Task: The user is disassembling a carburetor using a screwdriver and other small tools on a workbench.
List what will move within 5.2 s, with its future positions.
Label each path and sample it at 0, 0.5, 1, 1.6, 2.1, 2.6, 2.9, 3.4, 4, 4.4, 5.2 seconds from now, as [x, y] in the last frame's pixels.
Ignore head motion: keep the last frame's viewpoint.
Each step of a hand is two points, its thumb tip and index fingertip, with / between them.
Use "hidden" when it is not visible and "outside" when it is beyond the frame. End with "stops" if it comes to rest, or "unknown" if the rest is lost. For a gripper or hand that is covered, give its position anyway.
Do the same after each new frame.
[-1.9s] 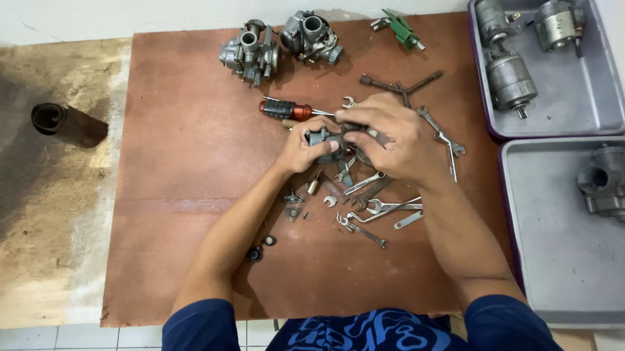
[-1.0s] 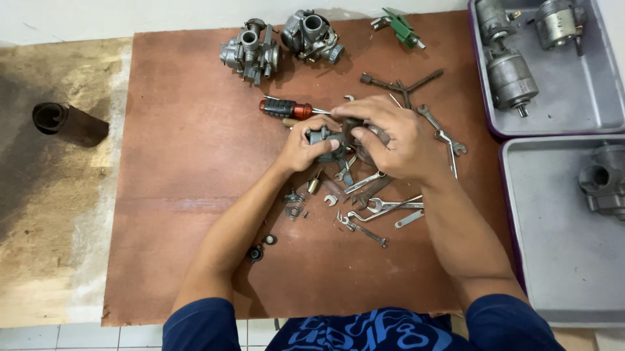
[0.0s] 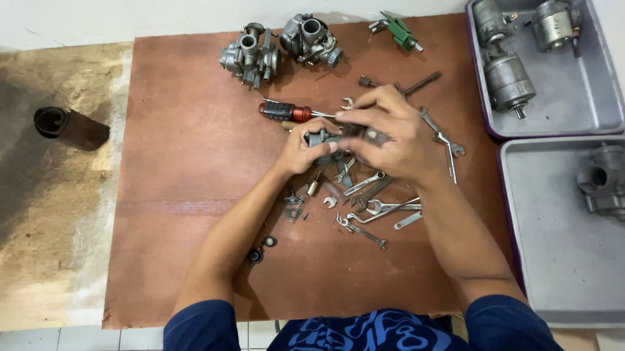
short dark-handled screwdriver: [351, 132] [348, 133] [373, 123] [357, 151] stops
right hand: [342, 147]/[342, 118] [355, 135]/[342, 119] [384, 127]/[367, 117] [341, 159]/[348, 150] stops

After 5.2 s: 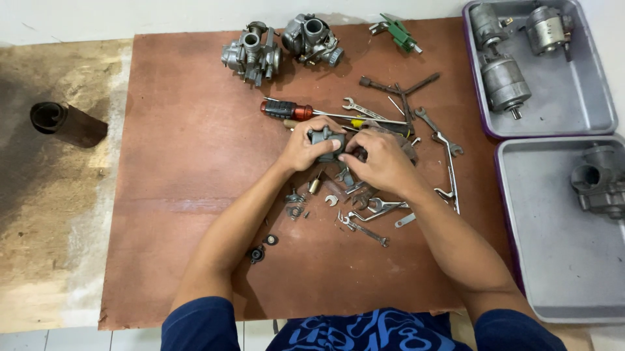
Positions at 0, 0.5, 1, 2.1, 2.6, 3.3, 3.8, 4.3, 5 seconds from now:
short dark-handled screwdriver: [359, 153] [357, 165] hidden hidden [392, 134] [367, 136] [360, 143] [361, 137] [358, 145]
left hand: [336, 146]/[340, 135] [335, 145]/[340, 135] [336, 146]/[341, 135] [320, 139]/[337, 115] [334, 146]/[341, 136] [336, 150]/[341, 138] [333, 153]/[338, 139] stops
right hand: [343, 159]/[351, 150] [345, 172]/[347, 164] [350, 229]/[357, 221] [327, 171]/[352, 152] [397, 116]/[393, 106] [373, 120]/[369, 111] [364, 135]/[362, 122] [357, 141]/[343, 133] [365, 137]/[356, 144]

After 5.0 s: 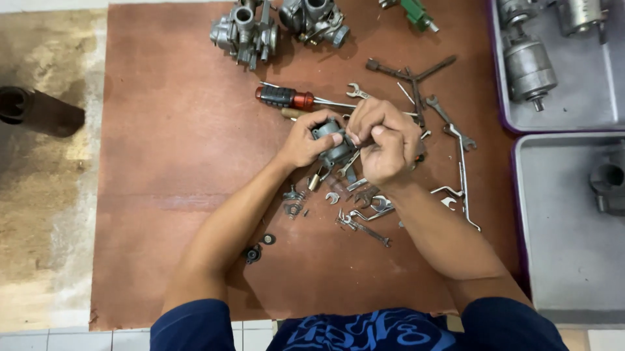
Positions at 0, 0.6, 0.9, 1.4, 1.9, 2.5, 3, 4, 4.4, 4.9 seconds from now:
short dark-handled screwdriver: [367, 139] [360, 125] [360, 122] [365, 113] [357, 145] stops
large red and black screwdriver: [296, 99] [296, 99] [296, 99] [296, 99] [296, 99] [301, 98] outside [401, 52] [398, 73] [410, 109]
left hand: [339, 140]/[341, 129] [335, 140]/[340, 130] [337, 139]/[339, 127] [335, 140]/[338, 129] [336, 138]/[338, 130] [334, 137]/[339, 128] [333, 137]/[337, 128] [330, 134]/[336, 126] stops
right hand: [375, 130]/[364, 137] [362, 122]/[355, 107] [359, 124]/[349, 103] [354, 115]/[361, 101] [342, 109]/[337, 98] [336, 105]/[341, 97] [389, 41]/[380, 23] [424, 52]/[379, 25] [423, 58]/outside [399, 79]/[441, 8]

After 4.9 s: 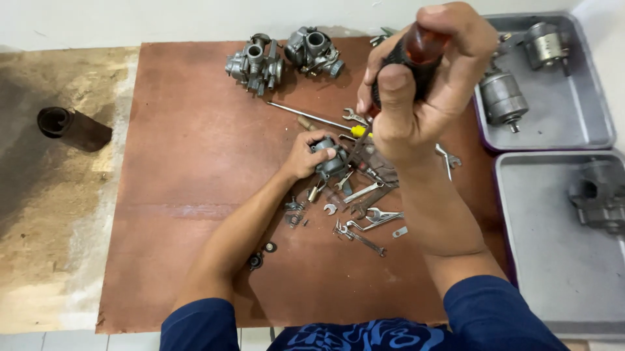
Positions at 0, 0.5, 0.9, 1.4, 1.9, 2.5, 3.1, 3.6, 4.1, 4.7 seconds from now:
short dark-handled screwdriver: [358, 162] [358, 162] [358, 162] [358, 162] [358, 162] [358, 162] [352, 144] [372, 116] [367, 121] [364, 132]
large red and black screwdriver: [394, 86] [399, 96] [408, 95] [401, 95] [436, 30] [350, 107] [359, 105] stops
brownish rag: [378, 162] [378, 162] [378, 162] [378, 162] [378, 162] [378, 162] [385, 168] [373, 149] [381, 168] [381, 168]
right hand: [390, 79]/[421, 28] [447, 104]/[442, 37] [440, 128]/[449, 49] [449, 53]/outside [410, 11]/[417, 21] [327, 109]/[324, 90] [356, 160]/[356, 142] [379, 117]/[376, 97] [372, 123]/[371, 103] [375, 133]/[358, 112]

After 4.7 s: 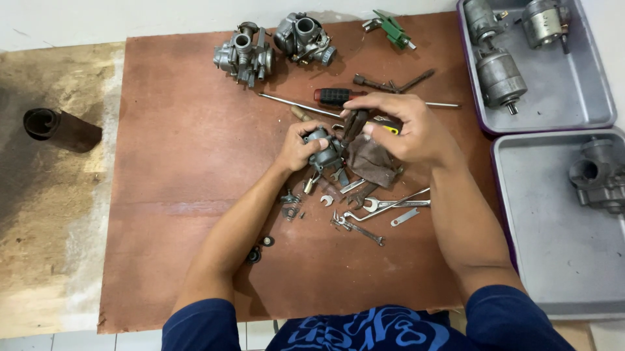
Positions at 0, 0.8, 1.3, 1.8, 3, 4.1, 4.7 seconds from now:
short dark-handled screwdriver: [354, 126] [353, 140] [346, 136] [347, 143] [357, 151] stops
left hand: [325, 143]/[331, 136] [315, 126]/[332, 137] [318, 129]/[331, 133] stops
right hand: [369, 125]/[350, 105] [356, 159]/[344, 125] [346, 156]/[336, 113] [345, 163]/[336, 135] [339, 169]/[345, 153] [341, 169]/[344, 149] [343, 163]/[341, 154]

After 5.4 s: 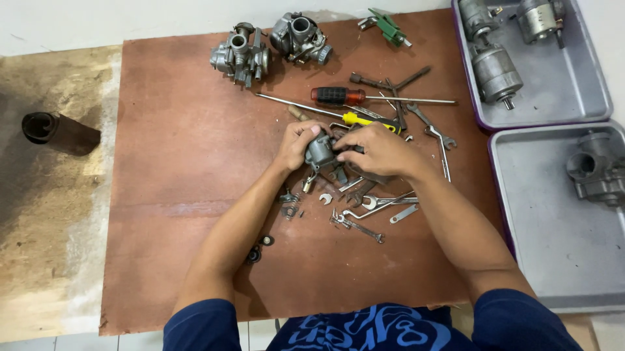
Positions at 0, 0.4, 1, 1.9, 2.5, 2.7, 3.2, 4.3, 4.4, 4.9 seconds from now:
short dark-handled screwdriver: [355, 149] [353, 149] [355, 150] [354, 151] [353, 151] [352, 151] [352, 154] [352, 154] [353, 154] [335, 212]
right hand: [339, 161]/[336, 148] [338, 167]/[340, 151] [338, 164]/[338, 151] [338, 164]/[342, 152] [337, 165]/[342, 151] [337, 163]/[338, 149] [338, 162]/[339, 152] [338, 163]/[338, 152] [337, 166]/[342, 154] [342, 219]/[344, 212]

